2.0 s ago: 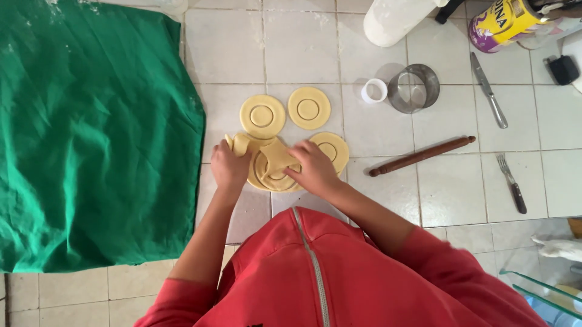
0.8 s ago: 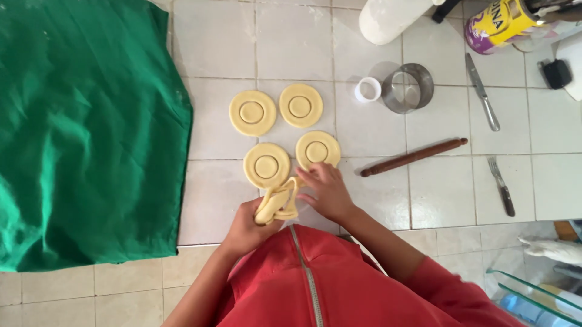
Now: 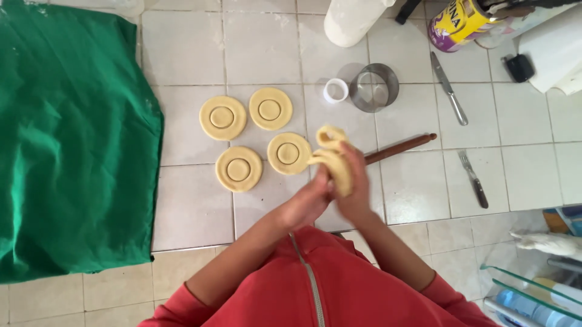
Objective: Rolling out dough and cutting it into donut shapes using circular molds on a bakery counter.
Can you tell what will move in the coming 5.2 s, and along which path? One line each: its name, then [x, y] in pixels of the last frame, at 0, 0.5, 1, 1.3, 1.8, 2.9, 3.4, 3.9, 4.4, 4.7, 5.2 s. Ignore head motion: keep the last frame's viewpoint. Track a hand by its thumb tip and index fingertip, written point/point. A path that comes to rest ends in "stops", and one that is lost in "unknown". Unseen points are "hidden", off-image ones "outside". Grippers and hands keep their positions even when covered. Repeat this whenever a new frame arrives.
bunch of dough scraps: [333, 162] [395, 143] stops
dough ring: [222, 118] [222, 118] [228, 123] [224, 118] [216, 114] [222, 107] [232, 111] [234, 119] [234, 123] [230, 121] [230, 128]
small round dough center: [222, 117] [222, 117] [222, 117] [222, 117] [222, 117] hidden [229, 119] [230, 129] [225, 124] [223, 123] [221, 127]
left hand: [310, 169]/[332, 154] [219, 131]/[215, 117] [223, 115]/[214, 106] [219, 109]/[217, 94] [223, 105]/[223, 101] [230, 113]/[225, 109] [233, 123]/[220, 111] [225, 125]/[219, 123] [228, 123]/[227, 120] stops
right hand: [331, 174]/[343, 147] [315, 132]/[315, 117] [243, 112]/[246, 105] [242, 111]/[247, 106] [237, 114]/[241, 108] [222, 134]/[235, 127] [249, 113]/[256, 116] [246, 121]/[254, 122] [244, 111]/[236, 100] [242, 114]/[233, 104] [236, 124]/[232, 113]

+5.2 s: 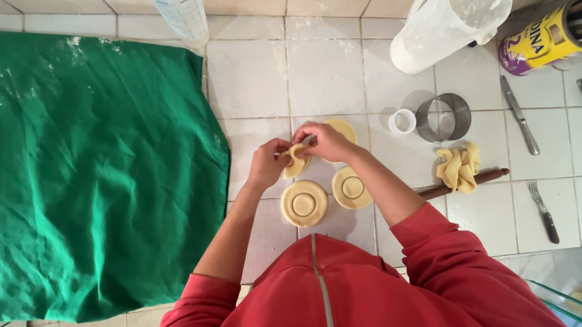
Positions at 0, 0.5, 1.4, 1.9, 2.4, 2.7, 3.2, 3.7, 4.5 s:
dough ring: [296, 160] [299, 152] [307, 139] [308, 129] [285, 103] [285, 103] [285, 103] [279, 110] [278, 103]
small round dough center: [286, 158] [288, 155] [267, 137] [259, 147] stops
left hand: [290, 155]/[290, 146] [292, 151]/[291, 145] [265, 135]/[260, 131] [305, 148]/[294, 129] [261, 116]/[245, 101] [307, 147]/[301, 134] [284, 108]/[281, 89] [266, 101]/[259, 96] [288, 153]/[278, 120]
right hand: [301, 155]/[297, 143] [305, 145]/[300, 139] [318, 131]/[317, 123] [308, 118]/[309, 112] [335, 108]/[342, 100] [342, 127]/[350, 122] [326, 113]/[333, 101] [289, 102]/[294, 94] [293, 143]/[297, 110]

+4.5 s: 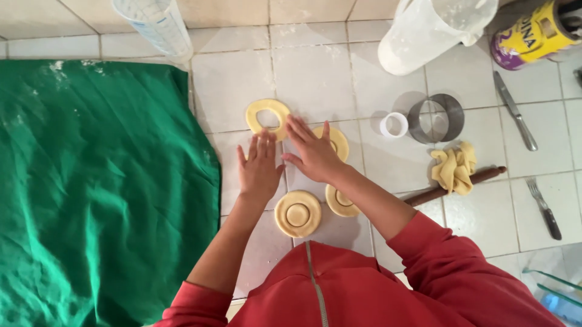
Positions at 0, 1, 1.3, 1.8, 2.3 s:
dough ring: [332, 144] [334, 149] [333, 150] [332, 159] [327, 110]
left hand: [283, 167]/[271, 135] [317, 134]/[314, 126] [315, 149]/[314, 133] [323, 167]/[315, 159] [313, 113]/[306, 95]
right hand: [286, 158]/[289, 125] [335, 135]/[336, 130] [338, 145]/[338, 135] [342, 163]/[345, 158] [351, 114]/[357, 102]

